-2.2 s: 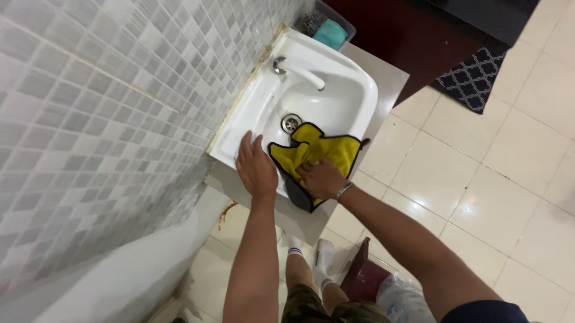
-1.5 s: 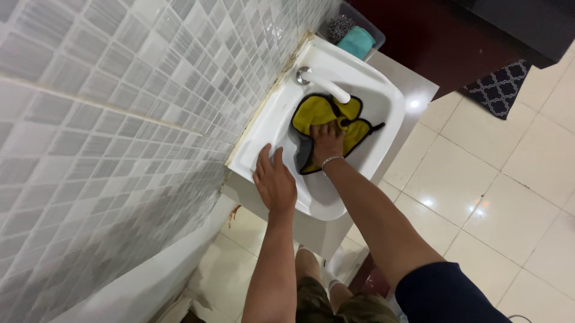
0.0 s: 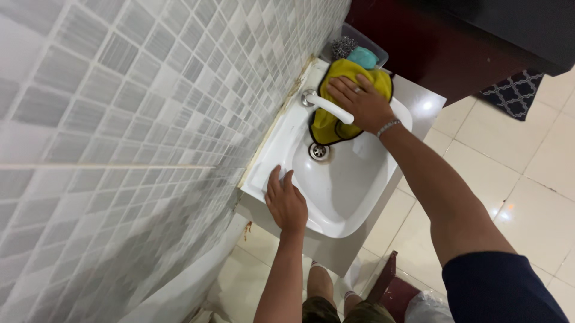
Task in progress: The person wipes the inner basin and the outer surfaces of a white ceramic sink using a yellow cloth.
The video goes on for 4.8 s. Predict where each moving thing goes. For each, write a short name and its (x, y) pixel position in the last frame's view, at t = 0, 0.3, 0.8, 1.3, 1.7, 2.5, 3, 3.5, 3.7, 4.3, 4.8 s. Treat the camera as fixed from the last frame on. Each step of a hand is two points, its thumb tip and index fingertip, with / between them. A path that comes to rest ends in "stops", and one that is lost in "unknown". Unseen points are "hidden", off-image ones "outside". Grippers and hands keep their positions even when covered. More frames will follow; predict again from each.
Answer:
yellow cloth with black trim: (349, 100) (371, 136) (322, 174) (321, 150) (316, 195) (266, 178) (277, 160) (321, 211) (341, 205) (383, 146) (340, 207)
left hand: (291, 185)/(290, 171) (285, 188)/(283, 175) (277, 190)/(271, 173) (280, 188)/(277, 169) (284, 188)/(276, 175) (228, 244)/(232, 224) (239, 227)/(251, 216) (329, 218)/(330, 206) (364, 219)/(355, 196) (406, 141)/(390, 118) (350, 218)/(345, 197)
right hand: (345, 106)/(330, 85) (369, 149)/(378, 118) (310, 199)/(309, 183) (302, 170)/(304, 158) (308, 215)/(311, 214) (239, 187)/(258, 165) (258, 176)/(273, 152) (339, 242)/(335, 218) (374, 234)/(377, 205) (438, 231)/(441, 208) (376, 235)/(377, 212)

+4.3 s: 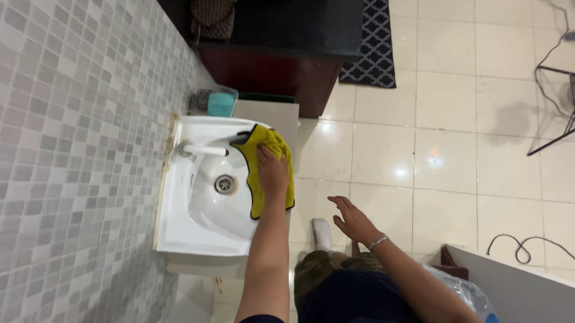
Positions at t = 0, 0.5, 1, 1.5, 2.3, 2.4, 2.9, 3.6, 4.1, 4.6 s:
yellow cloth with black trim: (268, 169) (256, 234) (195, 263) (251, 238) (267, 174) (266, 186) (220, 244) (248, 228) (264, 178) (253, 244)
left hand: (284, 156)/(261, 145) (270, 239)/(256, 224) (187, 269)/(187, 248) (274, 258)/(262, 231) (284, 177)/(263, 161) (283, 189)/(261, 173) (208, 249)/(209, 235) (267, 237)/(259, 223) (279, 179)/(261, 171) (258, 262)/(241, 243)
right hand: (335, 218)/(329, 198) (284, 246)/(275, 227) (218, 296)/(203, 272) (275, 267)/(275, 240) (302, 212)/(298, 187) (294, 217)/(289, 192) (240, 277)/(229, 258) (261, 234)/(258, 216) (277, 173)/(264, 153) (259, 258)/(247, 237)

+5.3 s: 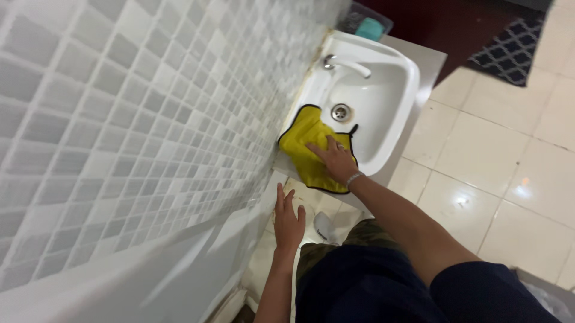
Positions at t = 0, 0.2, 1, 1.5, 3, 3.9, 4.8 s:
yellow cloth with black trim: (316, 151) (332, 165) (406, 88) (390, 117) (360, 144) (381, 42) (400, 89)
left hand: (301, 208)/(293, 192) (310, 202)/(303, 186) (414, 128)/(405, 108) (406, 122)/(387, 108) (362, 153)/(365, 134) (353, 121)/(348, 113) (365, 136)/(362, 123)
right hand: (323, 165)/(308, 141) (343, 182)/(328, 155) (417, 81)/(403, 79) (398, 123)/(388, 117) (366, 166)/(367, 138) (374, 37)/(362, 20) (402, 104)/(402, 80)

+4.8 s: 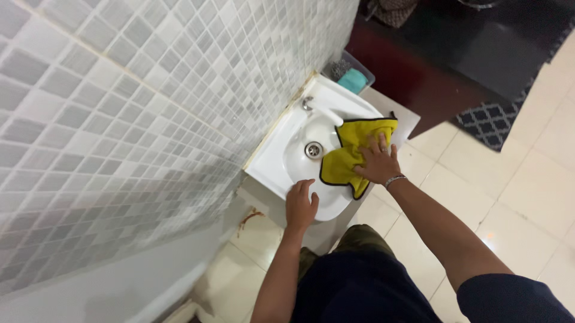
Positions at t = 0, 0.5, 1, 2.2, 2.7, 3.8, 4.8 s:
yellow cloth with black trim: (357, 154) (305, 211) (265, 182) (308, 211) (346, 189) (327, 174) (365, 154)
left hand: (314, 194)/(313, 181) (275, 234)/(277, 225) (256, 226)/(255, 218) (289, 215)/(291, 208) (300, 206)/(302, 199) (245, 200)/(246, 196) (295, 159)/(295, 154)
right hand: (355, 169)/(360, 146) (301, 224)/(304, 212) (263, 188)/(262, 168) (299, 233)/(307, 202) (340, 192)/(346, 172) (319, 196)/(311, 178) (359, 161)/(365, 156)

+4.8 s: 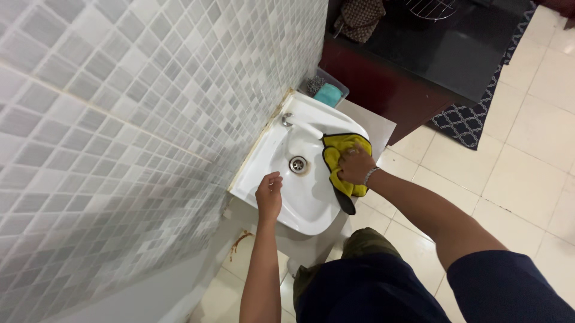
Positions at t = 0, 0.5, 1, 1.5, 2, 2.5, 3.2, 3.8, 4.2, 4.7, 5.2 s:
yellow cloth with black trim: (347, 167) (343, 184) (337, 195) (359, 152) (345, 161) (323, 171) (333, 189) (339, 156) (331, 153) (313, 194) (277, 203)
left hand: (278, 180)/(278, 174) (285, 191)/(286, 185) (291, 201)/(291, 196) (309, 179)/(309, 176) (308, 181)/(308, 177) (284, 210)/(283, 206) (320, 195)/(322, 188) (329, 165)/(313, 156) (320, 160)/(306, 148) (308, 215)/(299, 199) (257, 262)/(241, 247)
right hand: (341, 175)/(347, 169) (327, 198)/(332, 181) (324, 203)/(343, 181) (352, 155)/(367, 130) (331, 176)/(333, 158) (304, 184)/(303, 161) (327, 220)/(327, 213) (342, 159)/(343, 148) (331, 165)/(325, 142) (318, 220)/(314, 204) (281, 226)/(271, 202)

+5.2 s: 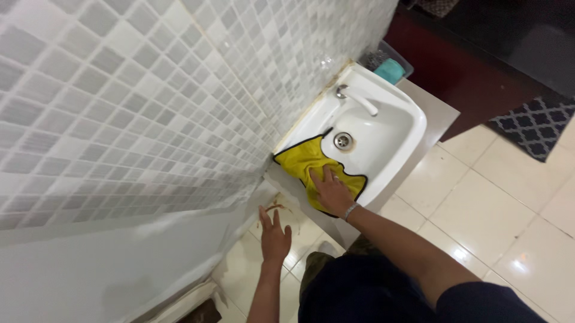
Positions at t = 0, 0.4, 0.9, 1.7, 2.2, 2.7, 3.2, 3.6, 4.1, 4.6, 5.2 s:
yellow cloth with black trim: (318, 173) (303, 160) (335, 188) (376, 176) (399, 155) (397, 162) (393, 161) (365, 180) (318, 164) (317, 171) (373, 174)
left hand: (288, 227)/(274, 209) (286, 208)/(272, 192) (317, 194)/(314, 173) (402, 180)/(395, 156) (423, 156)/(405, 137) (410, 188)/(388, 175) (399, 183)/(386, 165) (357, 194)/(355, 183) (302, 160)/(318, 143) (300, 164)/(319, 147) (385, 205)/(365, 175)
right hand: (318, 197)/(313, 171) (293, 183)/(298, 152) (346, 208)/(333, 189) (435, 179)/(433, 149) (448, 172)/(443, 154) (404, 153)/(399, 143) (423, 157)/(400, 146) (387, 185)/(373, 174) (324, 194)/(332, 165) (328, 202)/(334, 173) (403, 171)/(391, 153)

